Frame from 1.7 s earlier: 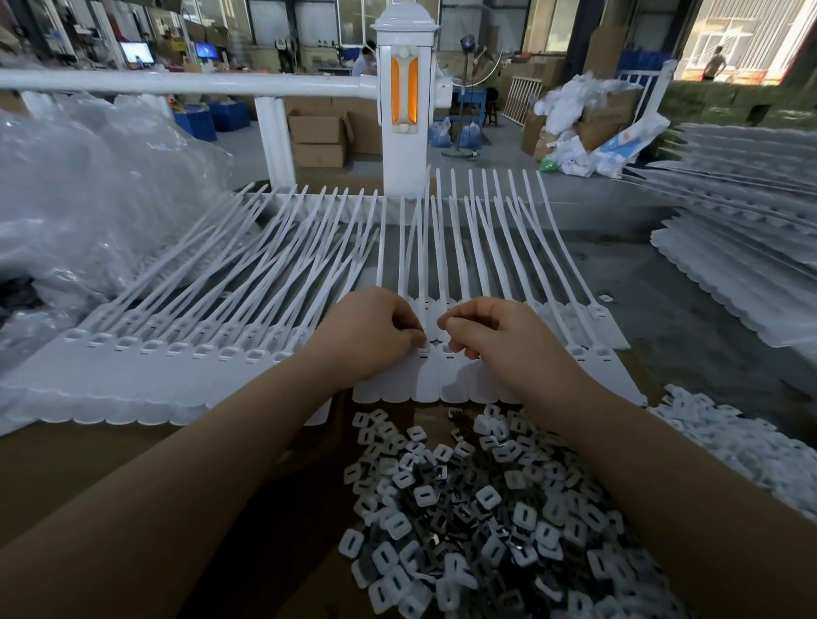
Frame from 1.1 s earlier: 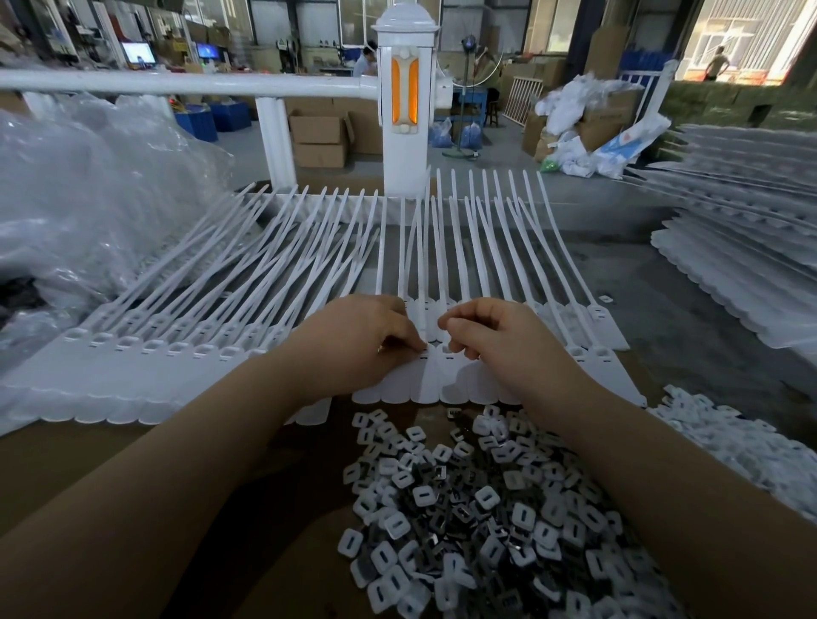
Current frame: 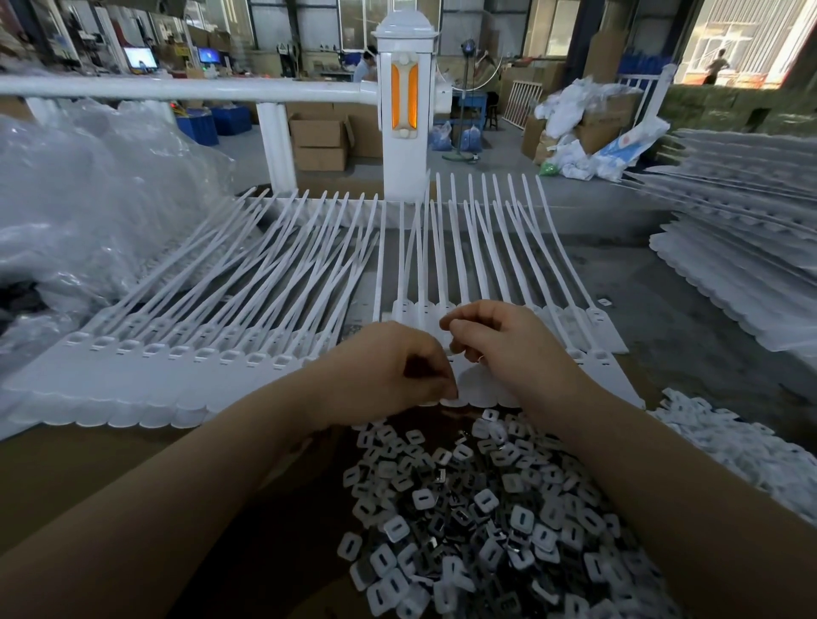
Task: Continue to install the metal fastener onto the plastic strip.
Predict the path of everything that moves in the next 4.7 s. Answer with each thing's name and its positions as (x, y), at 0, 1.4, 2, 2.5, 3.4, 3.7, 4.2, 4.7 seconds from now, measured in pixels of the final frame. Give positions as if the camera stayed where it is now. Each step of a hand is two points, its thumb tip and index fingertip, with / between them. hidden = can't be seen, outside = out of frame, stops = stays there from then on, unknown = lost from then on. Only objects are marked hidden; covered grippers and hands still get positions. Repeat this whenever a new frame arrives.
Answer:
small metal fastener: hidden (443, 337) (435, 351) (438, 351) hidden hidden hidden hidden
small white slotted cap: hidden hidden hidden hidden hidden hidden (465, 371) (433, 346)
left hand: (453, 389)/(455, 393) (442, 321)/(438, 339) (434, 337)/(427, 349) (436, 329)/(430, 345) (440, 353)/(450, 351) (483, 434)/(496, 414) (461, 368)/(469, 371) (430, 331)/(428, 344)
right hand: (453, 322)/(439, 323) (459, 319)/(447, 326) (471, 359)/(435, 347) (470, 359)/(435, 346) (468, 359)/(435, 347) (468, 348)/(443, 338) (483, 334)/(449, 323) (435, 331)/(436, 338)

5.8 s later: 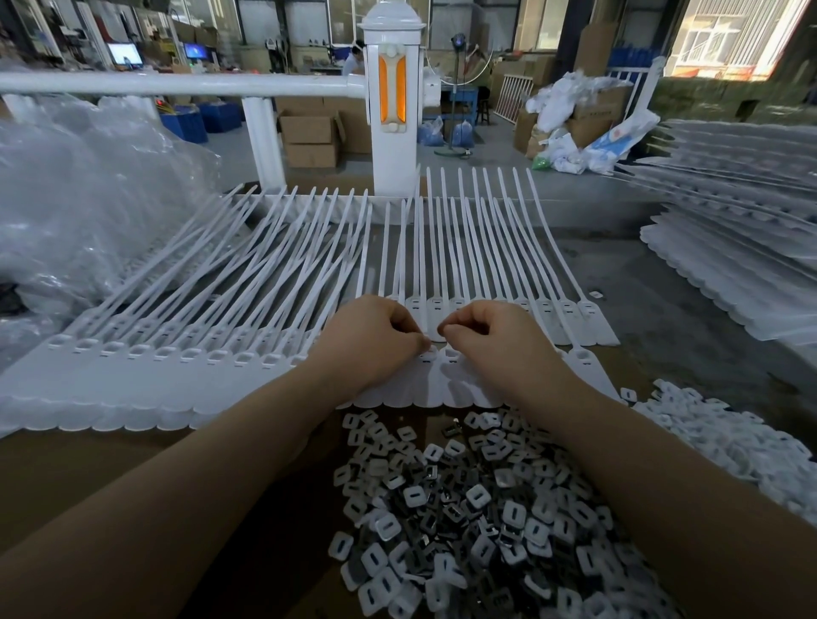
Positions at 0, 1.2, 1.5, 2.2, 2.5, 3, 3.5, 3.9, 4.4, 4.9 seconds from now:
small metal fastener: hidden hidden hidden hidden hidden hidden hidden (426, 336) (439, 344) (450, 351)
left hand: (430, 335)/(422, 340) (424, 330)/(419, 341) (428, 334)/(420, 343) (416, 348)/(429, 346) (422, 347)/(434, 345) (430, 363)/(444, 358) (450, 406)/(452, 410) (421, 329)/(419, 345) (422, 332)/(421, 338) (427, 355)/(434, 348)
right hand: (443, 321)/(434, 327) (445, 324)/(436, 326) (444, 322)/(436, 325) (447, 322)/(436, 325) (444, 324)/(435, 326) (445, 324)/(435, 326) (450, 320)/(437, 322) (430, 324)/(427, 330) (444, 321)/(444, 332) (460, 332)/(462, 349)

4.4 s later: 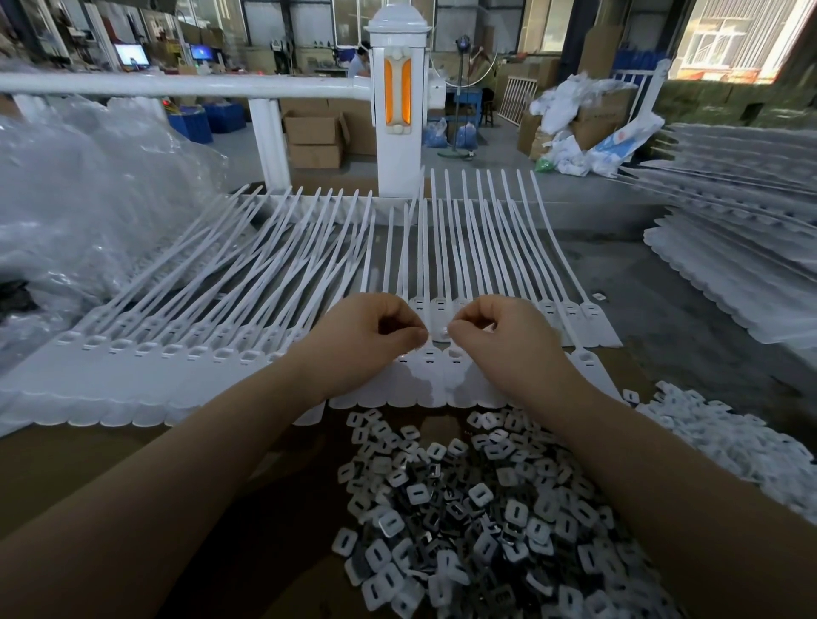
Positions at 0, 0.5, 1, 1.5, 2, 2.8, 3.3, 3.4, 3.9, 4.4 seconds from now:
small white slotted cap: hidden hidden hidden hidden hidden (459, 391) (429, 325) (427, 325) (441, 328) (452, 344)
left hand: (426, 332)/(425, 338) (430, 355)/(437, 348) (426, 361)/(456, 342) (425, 362)/(457, 341) (474, 405)/(491, 399) (457, 377)/(446, 395) (422, 313)/(426, 324) (422, 310)/(427, 323) (433, 320)/(433, 328) (450, 330)/(444, 338)
right hand: (447, 321)/(447, 332) (463, 333)/(465, 349) (455, 341)/(466, 352) (480, 337)/(465, 345) (478, 320)/(467, 324) (462, 317)/(451, 319) (437, 318)/(433, 324) (433, 317)/(432, 322) (449, 317)/(442, 319) (482, 338)/(456, 311)

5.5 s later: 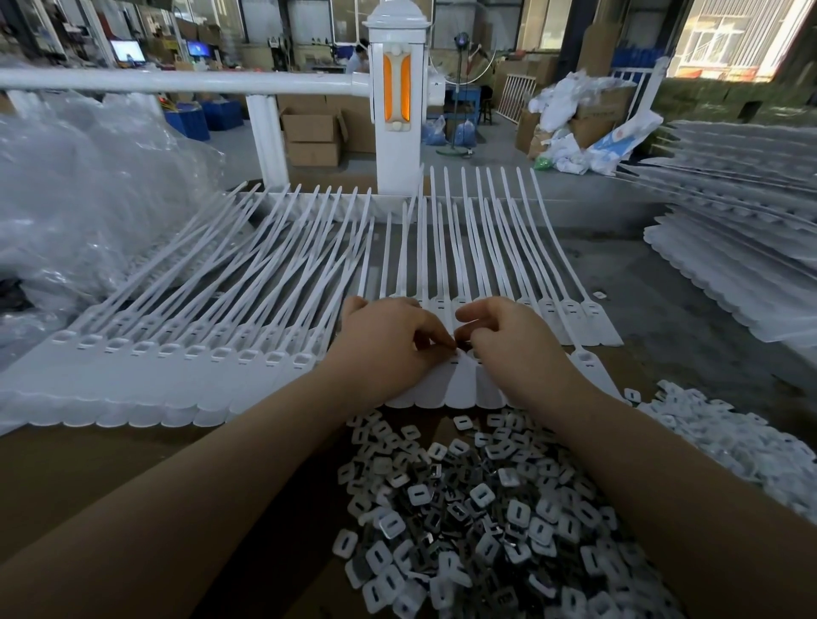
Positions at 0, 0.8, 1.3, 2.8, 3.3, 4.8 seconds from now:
small metal fastener: hidden hidden hidden (421, 375) (418, 353) (428, 329)
left hand: (457, 336)/(461, 338) (445, 361)/(464, 353) (467, 473)/(484, 453) (413, 388)/(417, 390) (407, 375)/(406, 369) (427, 315)/(430, 335)
right hand: (476, 330)/(455, 311) (477, 332)/(455, 312) (476, 333)/(455, 315) (421, 339)/(421, 347) (420, 350)/(421, 360) (428, 325)/(430, 334)

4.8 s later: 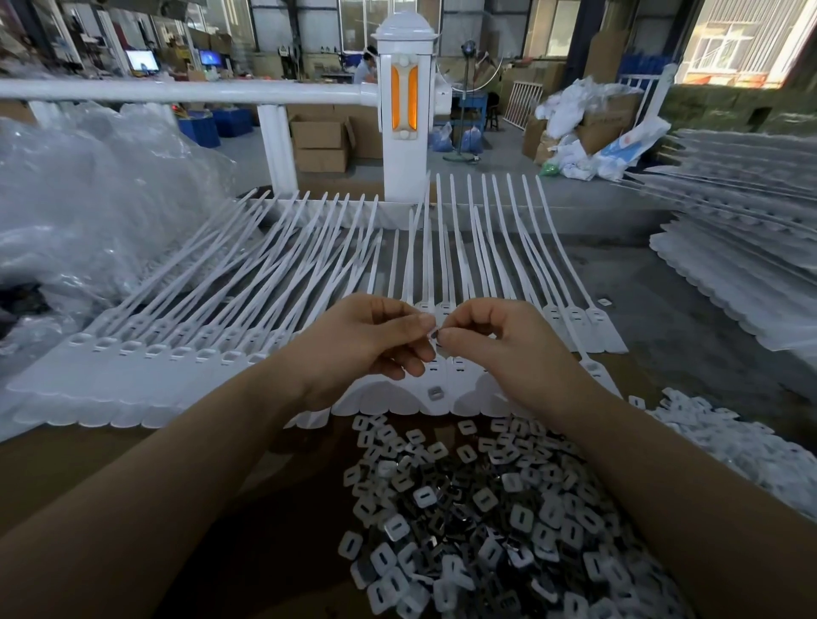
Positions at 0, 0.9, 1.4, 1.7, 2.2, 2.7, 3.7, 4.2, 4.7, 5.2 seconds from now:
small metal fastener: (435, 393) (435, 393) (435, 393) (435, 393) (435, 393) (435, 393) (465, 316) (471, 309) (502, 333) (514, 367)
left hand: (434, 320)/(437, 340) (441, 339)/(442, 342) (493, 354)/(482, 347) (492, 358)/(490, 355) (494, 360)/(484, 356) (460, 367)/(468, 357) (454, 321)/(458, 319) (466, 297)/(468, 301) (504, 325)/(499, 333) (519, 343)/(502, 354)
right hand: (434, 330)/(437, 339) (479, 301)/(468, 305) (510, 298)/(503, 291) (508, 300)/(502, 290) (507, 301)/(502, 291) (510, 300)/(503, 289) (466, 303)/(465, 314) (473, 300)/(469, 310) (542, 284)/(528, 287) (544, 287)/(529, 282)

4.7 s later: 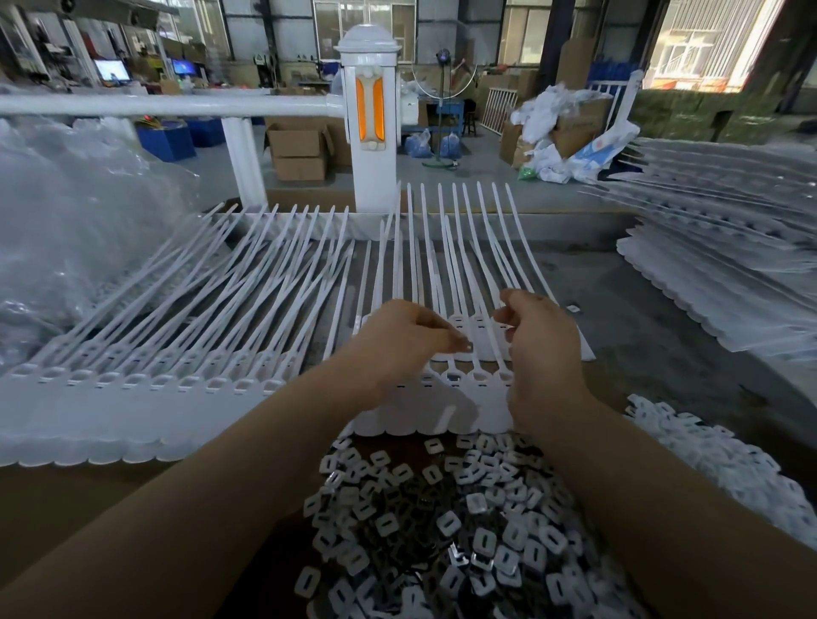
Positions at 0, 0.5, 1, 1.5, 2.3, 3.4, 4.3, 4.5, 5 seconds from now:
small metal fastener: (467, 346) (483, 378) hidden hidden hidden hidden hidden hidden hidden
small white slotted cap: (434, 445) (434, 445) (434, 445) (434, 445) hidden (434, 325) (457, 375) stops
left hand: (469, 338)/(465, 345) (487, 355)/(471, 366) (486, 361)/(481, 364) (459, 431)/(468, 415) (440, 394)/(446, 398) (430, 315)/(430, 320) (459, 365)/(450, 371) (460, 369)/(451, 374) (462, 378)/(443, 359)
right hand: (507, 295)/(494, 298) (509, 297)/(494, 292) (509, 297)/(493, 295) (509, 299)/(493, 293) (490, 302)/(476, 298) (439, 310)/(447, 294) (486, 314)/(481, 299) stops

